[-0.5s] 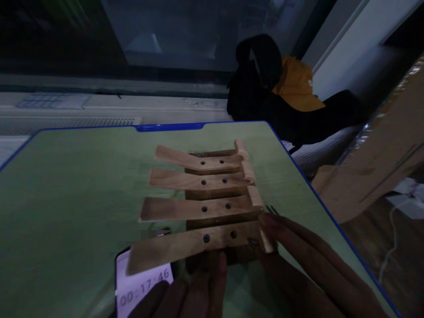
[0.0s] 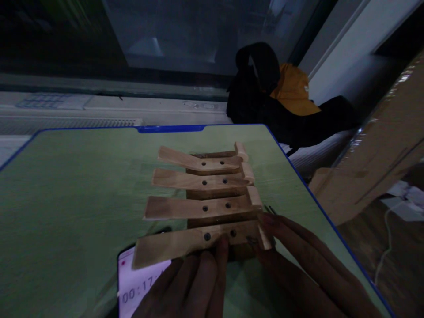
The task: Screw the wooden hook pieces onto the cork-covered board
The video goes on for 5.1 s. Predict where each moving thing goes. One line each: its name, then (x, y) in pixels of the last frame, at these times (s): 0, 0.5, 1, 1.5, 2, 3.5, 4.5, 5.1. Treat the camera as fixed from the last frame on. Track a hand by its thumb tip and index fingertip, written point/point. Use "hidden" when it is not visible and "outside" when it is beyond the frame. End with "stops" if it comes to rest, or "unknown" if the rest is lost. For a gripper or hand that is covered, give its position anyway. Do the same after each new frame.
small dark screw: (251, 240) (265, 256) hidden hidden hidden (235, 232) stops
black-handled screwdriver: (272, 211) (272, 211) hidden hidden hidden (292, 228) (321, 230) (334, 251)
right hand: (288, 277)/(256, 251) (311, 278)/(272, 259) (243, 232)/(239, 239) (240, 237)/(229, 236) (238, 231)/(228, 235) (303, 254)/(301, 235) (335, 252)/(336, 232) unknown

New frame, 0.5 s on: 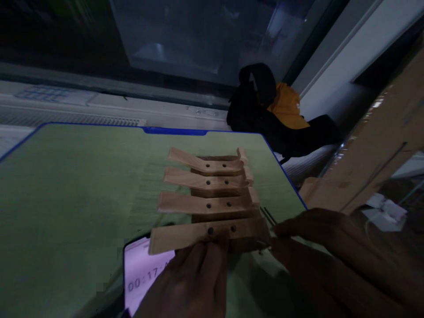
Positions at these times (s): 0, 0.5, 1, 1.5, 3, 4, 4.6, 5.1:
small dark screw: (262, 245) hidden hidden hidden (235, 227) stops
black-handled screwdriver: (271, 217) hidden hidden hidden (282, 229) (308, 232) (317, 238) (276, 222)
left hand: (211, 270)/(229, 245) (220, 260)/(232, 242) (221, 261)/(229, 245) (224, 263)/(228, 249) unknown
right hand: (299, 259)/(268, 246) (242, 227)/(239, 232) (239, 231)/(230, 230) (239, 226)/(228, 230) (292, 253)/(290, 236) (319, 250)/(320, 233) (319, 273)/(326, 240) (262, 239)/(266, 224)

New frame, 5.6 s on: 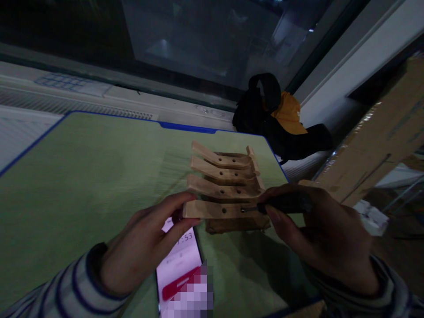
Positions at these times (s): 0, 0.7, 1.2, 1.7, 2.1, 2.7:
left hand: (195, 219)/(195, 198) (195, 220)/(196, 198) (208, 223)/(207, 210) (207, 218)/(209, 207) (219, 220)/(217, 206) (267, 215)/(248, 213)
right hand: (269, 210)/(272, 198) (266, 212)/(270, 203) (266, 216)/(271, 203) (267, 216)/(269, 202) (266, 217)/(270, 201) (263, 217)/(272, 201)

